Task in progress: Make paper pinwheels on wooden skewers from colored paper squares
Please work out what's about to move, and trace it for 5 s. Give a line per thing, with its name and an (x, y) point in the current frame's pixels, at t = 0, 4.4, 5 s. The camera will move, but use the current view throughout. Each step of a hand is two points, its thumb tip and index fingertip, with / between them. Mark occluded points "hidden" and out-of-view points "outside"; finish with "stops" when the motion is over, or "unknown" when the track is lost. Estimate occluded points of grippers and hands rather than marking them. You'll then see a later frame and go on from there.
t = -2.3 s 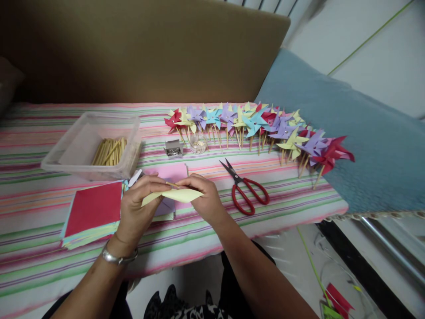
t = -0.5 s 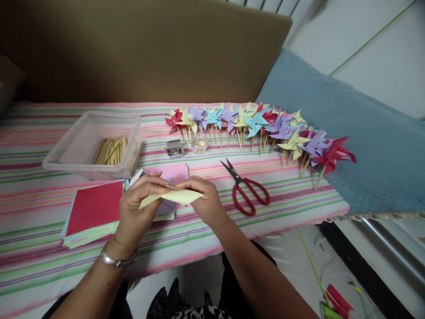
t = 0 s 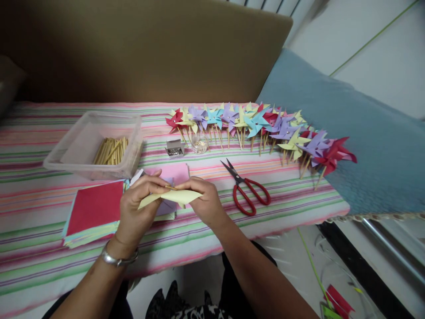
yellow paper pinwheel: (171, 198) (342, 164) (342, 164)
wooden skewer: (172, 188) hidden (338, 183)
left hand: (168, 192)/(170, 193) outside/(123, 300) outside/(107, 308)
right hand: (183, 193)/(173, 192) (327, 196)/(322, 190) (241, 194)/(241, 185)

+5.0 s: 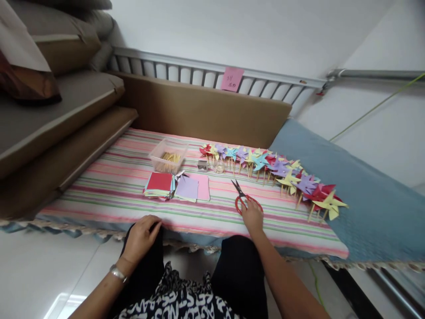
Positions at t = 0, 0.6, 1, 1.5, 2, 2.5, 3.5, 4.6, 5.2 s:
red-handled scissors: (243, 197) (241, 204) (242, 204) (241, 205) (242, 205) (242, 205) (255, 216) (219, 203) (195, 203)
purple paper square: (187, 188) (187, 188) (188, 186) (187, 182) (159, 180) (157, 178) (159, 179) (157, 179) (158, 183)
stack of pastel paper squares: (187, 191) (187, 191) (188, 190) (188, 187) (160, 186) stops
left hand: (160, 223)/(162, 222) (177, 187)/(178, 183) (182, 183)/(179, 183) (181, 183)/(179, 184) (151, 180)/(151, 174) (150, 173)/(151, 174) (155, 166)/(153, 168) (154, 169)/(151, 171) (148, 174)/(144, 167)
right hand: (243, 204)/(245, 200) (239, 210)/(244, 203) (239, 209)/(246, 205) (239, 210)/(246, 204) (238, 209)/(245, 205) (238, 209)/(245, 205) (256, 217)/(255, 218) (208, 205)/(208, 192) (185, 204)/(187, 193)

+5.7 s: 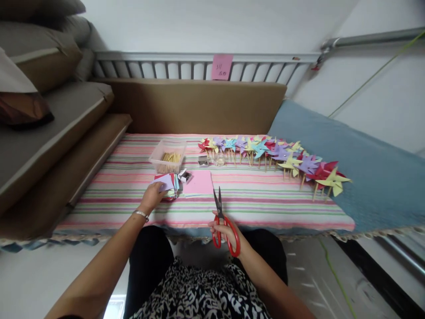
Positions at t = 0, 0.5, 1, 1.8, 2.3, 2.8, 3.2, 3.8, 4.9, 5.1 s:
red-handled scissors: (222, 222) (226, 227) (225, 226) (249, 242) (264, 311) (254, 304) (250, 298) (249, 295) (275, 256) (250, 231)
purple paper square: (164, 183) (161, 179) (142, 165) (198, 219) (199, 224) (202, 233) (201, 233) (202, 234) (210, 244) (219, 256)
left hand: (166, 190)/(166, 185) (163, 186)/(163, 187) (143, 166)/(145, 165) (201, 220)/(197, 208) (203, 226)/(196, 211) (206, 233)/(202, 220) (204, 233)/(201, 222) (204, 234)/(201, 224) (212, 243)/(211, 234) (226, 254)/(226, 247)
right hand: (214, 225)/(213, 212) (219, 230)/(218, 217) (218, 235)/(215, 216) (237, 256)/(232, 226) outside/(240, 301) (240, 318)/(229, 292) (238, 314)/(229, 290) (237, 311)/(230, 295) (258, 263)/(255, 239) (236, 245)/(234, 221)

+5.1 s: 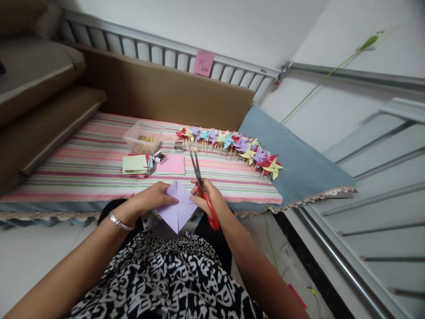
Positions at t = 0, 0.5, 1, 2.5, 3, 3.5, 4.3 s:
red-handled scissors: (202, 188) (207, 186) (201, 220) (196, 217) (196, 216) (205, 224) (203, 182)
purple paper square: (177, 206) (181, 189) (163, 183) (167, 177) (167, 177) (161, 177) (179, 183)
left hand: (181, 202)/(183, 200) (174, 185)/(178, 185) (165, 184)/(163, 179) (170, 177)/(169, 172) (169, 177)/(168, 172) (162, 177)/(161, 174) (174, 180)/(177, 179)
right hand: (190, 198)/(192, 183) (195, 189)/(199, 180) (191, 224)/(187, 211) (185, 221)/(184, 217) (185, 220)/(185, 219) (204, 227)/(198, 224) (193, 186)/(195, 176)

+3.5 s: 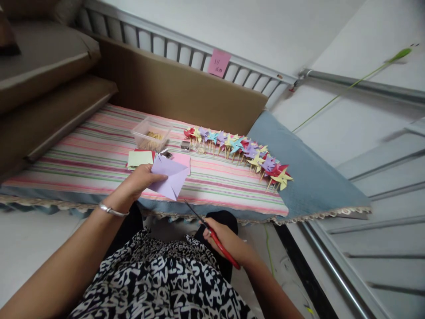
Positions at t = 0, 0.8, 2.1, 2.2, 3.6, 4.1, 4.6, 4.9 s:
red-handled scissors: (210, 231) (212, 187) (204, 224) (204, 224) (225, 199) (210, 187) (207, 190) (208, 220)
purple paper square: (169, 177) (186, 186) (176, 182) (176, 182) (180, 197) (186, 194) (181, 180) (172, 179)
left hand: (170, 178)/(168, 174) (182, 182)/(184, 181) (178, 181)/(175, 178) (178, 181)/(175, 177) (180, 195)/(181, 192) (186, 190)/(187, 190) (184, 183)/(181, 178) (175, 180)/(172, 175)
right hand: (209, 235)/(202, 231) (200, 190)/(203, 179) (193, 227)/(190, 222) (193, 227)/(191, 222) (212, 205)/(215, 189) (200, 195)/(201, 179) (196, 195)/(199, 180) (197, 225)/(193, 211)

